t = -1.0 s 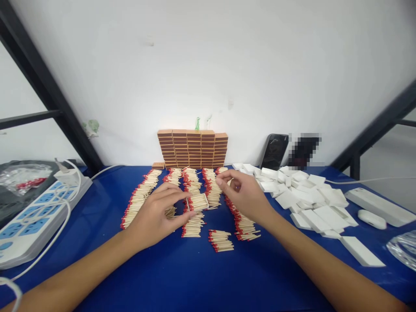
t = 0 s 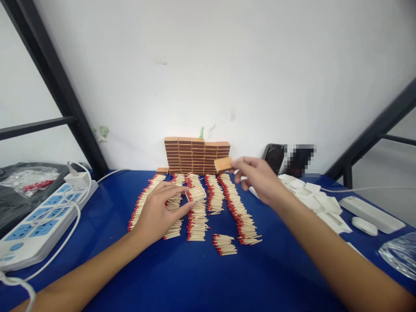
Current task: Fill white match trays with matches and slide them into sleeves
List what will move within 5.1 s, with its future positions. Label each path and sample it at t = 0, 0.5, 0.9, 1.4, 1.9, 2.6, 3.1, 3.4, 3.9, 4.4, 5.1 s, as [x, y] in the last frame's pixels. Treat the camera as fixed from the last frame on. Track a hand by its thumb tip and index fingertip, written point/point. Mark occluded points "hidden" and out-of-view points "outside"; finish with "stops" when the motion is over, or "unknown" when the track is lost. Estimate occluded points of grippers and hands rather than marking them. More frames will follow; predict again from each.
white match tray: [196, 194] [195, 191] [196, 191] [200, 196] [197, 204] [194, 214] hidden hidden hidden hidden hidden
orange matchbox sleeve: [223, 164] [215, 186] [215, 186] [215, 190] [207, 200] [202, 208] [160, 166] [147, 168] [151, 169] stops
left hand: [194, 203]/[191, 190] [192, 200]/[189, 188] [193, 201]/[190, 189] [196, 205]/[195, 190] [200, 216]/[197, 194] [203, 222]/[199, 198] [160, 172]/[155, 167] [149, 171]/[144, 168] [152, 170]/[147, 166] [170, 183]/[172, 179] [179, 193]/[183, 186]
right hand: [228, 160]/[231, 167] [219, 187]/[222, 194] [220, 187]/[222, 195] [220, 188]/[218, 182] [213, 197]/[205, 190] [211, 208]/[200, 193] [221, 190]/[212, 186] [220, 190]/[213, 192] [220, 191]/[215, 198] [250, 174]/[251, 178] [260, 180]/[262, 173]

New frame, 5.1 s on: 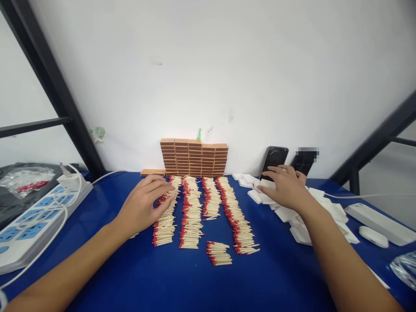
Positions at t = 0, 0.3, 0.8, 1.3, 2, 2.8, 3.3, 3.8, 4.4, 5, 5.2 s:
white match tray: [267, 185] [267, 185] [213, 207] [195, 207] [192, 205] [197, 214] [195, 210] [194, 211] [198, 218] [196, 215] [195, 214]
left hand: [172, 197]/[177, 190] [173, 197]/[178, 191] [192, 221]/[194, 197] [189, 217]/[191, 203] [185, 213]/[187, 200] [192, 222]/[193, 209] [191, 220]/[192, 206] [189, 220]/[191, 207] [192, 224]/[194, 212] stops
right hand: [259, 185]/[262, 177] [264, 187]/[263, 181] [210, 216]/[207, 193] [215, 211]/[213, 208] [216, 220]/[218, 224] [214, 210]/[216, 214] [216, 212]/[216, 216] [218, 219]/[221, 222] [218, 217]/[220, 222] [214, 224]/[216, 227] [215, 224]/[217, 227]

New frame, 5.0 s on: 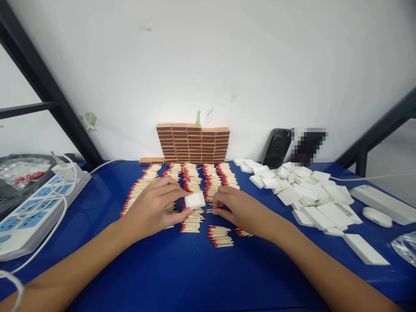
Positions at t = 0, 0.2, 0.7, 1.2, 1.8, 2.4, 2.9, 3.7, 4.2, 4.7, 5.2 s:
white match tray: [195, 201] [195, 201] [197, 204] [194, 201] [192, 199] [197, 207] [193, 199] [194, 200] [194, 202] [199, 209] [192, 198]
red-tipped match: [210, 211] [210, 210] [202, 204] hidden hidden hidden hidden hidden hidden hidden hidden
red-tipped match: hidden hidden hidden [214, 205] [213, 206] [200, 206] hidden hidden hidden hidden hidden
red-tipped match: hidden hidden hidden hidden hidden hidden hidden [211, 205] [210, 206] [200, 209] hidden
left hand: [191, 210]/[191, 196] [190, 210]/[191, 197] [192, 212]/[194, 199] [190, 208]/[190, 196] [189, 207]/[189, 195] [194, 214]/[196, 201] [189, 205]/[190, 194] [192, 208]/[192, 196] [190, 209]/[190, 197] [199, 218]/[201, 204] [188, 206]/[188, 194]
right hand: [214, 210]/[216, 212] [215, 209]/[217, 212] [209, 202]/[210, 204] [217, 197]/[218, 200] [220, 203]/[221, 208] [204, 206]/[204, 206] [220, 201]/[219, 205] [217, 205]/[218, 207] [218, 203]/[220, 207] [203, 209]/[205, 208] [220, 200]/[222, 205]

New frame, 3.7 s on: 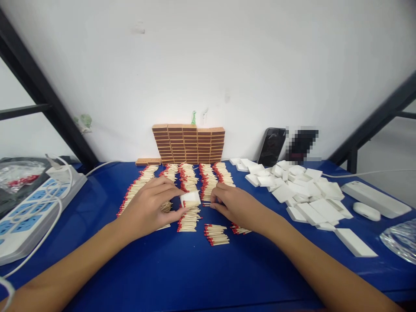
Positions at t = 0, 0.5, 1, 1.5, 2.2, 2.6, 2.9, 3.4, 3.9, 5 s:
white match tray: [190, 199] [191, 201] [195, 208] [188, 197] [189, 199] stops
red-tipped match: [207, 205] [207, 206] [197, 209] hidden hidden hidden hidden hidden hidden hidden
red-tipped match: hidden hidden hidden hidden hidden hidden hidden [207, 204] [202, 197] hidden
left hand: [188, 208]/[188, 195] [187, 209]/[187, 197] [195, 217]/[197, 203] [185, 206]/[184, 194] [186, 207]/[187, 195] [187, 208]/[188, 195] [186, 207]/[187, 195] [188, 208]/[188, 195] stops
right hand: [213, 204]/[215, 206] [215, 202]/[216, 206] [200, 208]/[202, 207] [217, 199]/[219, 204] [216, 201]/[217, 205] [211, 199]/[211, 201] [212, 197]/[213, 202] [214, 204]/[215, 205] [209, 198]/[211, 201] [214, 199]/[211, 202]

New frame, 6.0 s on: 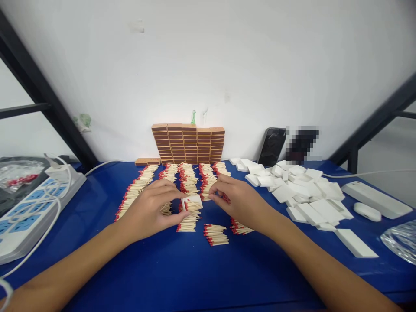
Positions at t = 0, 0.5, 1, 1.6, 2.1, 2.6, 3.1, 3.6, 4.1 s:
red-tipped match: hidden [207, 202] [196, 203] hidden hidden hidden hidden hidden hidden
red-tipped match: hidden hidden hidden hidden hidden [208, 203] [198, 200] hidden hidden
left hand: [189, 211]/[190, 198] [188, 209]/[188, 196] [193, 214]/[195, 200] [188, 209]/[188, 196] [189, 210]/[188, 197] [190, 211]/[190, 198] [192, 213]/[193, 201] [193, 214]/[196, 201] [192, 217]/[197, 204]
right hand: [212, 195]/[211, 198] [215, 200]/[215, 205] [201, 206]/[202, 207] [214, 198]/[212, 202] [214, 198]/[215, 202] [214, 201]/[216, 203] [203, 200]/[204, 202] [203, 207]/[202, 204] [202, 210]/[202, 211]

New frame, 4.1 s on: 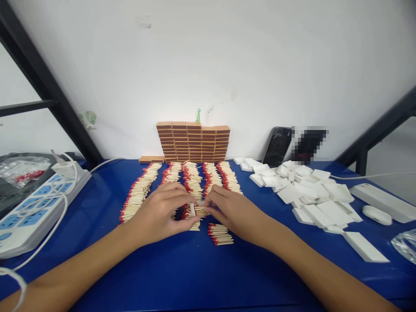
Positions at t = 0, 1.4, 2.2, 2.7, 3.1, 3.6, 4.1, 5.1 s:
white match tray: [199, 209] [200, 204] [194, 189] [196, 197] [200, 202] [193, 190] stops
red-tipped match: hidden hidden [208, 201] [204, 193] hidden hidden hidden hidden
left hand: [197, 216]/[202, 203] [198, 210]/[199, 198] [191, 198]/[189, 185] [194, 204]/[193, 190] [198, 212]/[200, 196] [191, 199]/[190, 187] stops
right hand: [206, 209]/[207, 210] [208, 202]/[209, 199] [217, 198]/[217, 202] [215, 192]/[215, 194] [207, 202]/[207, 201] [217, 190]/[216, 194] [215, 197]/[215, 199] [219, 199]/[220, 202]

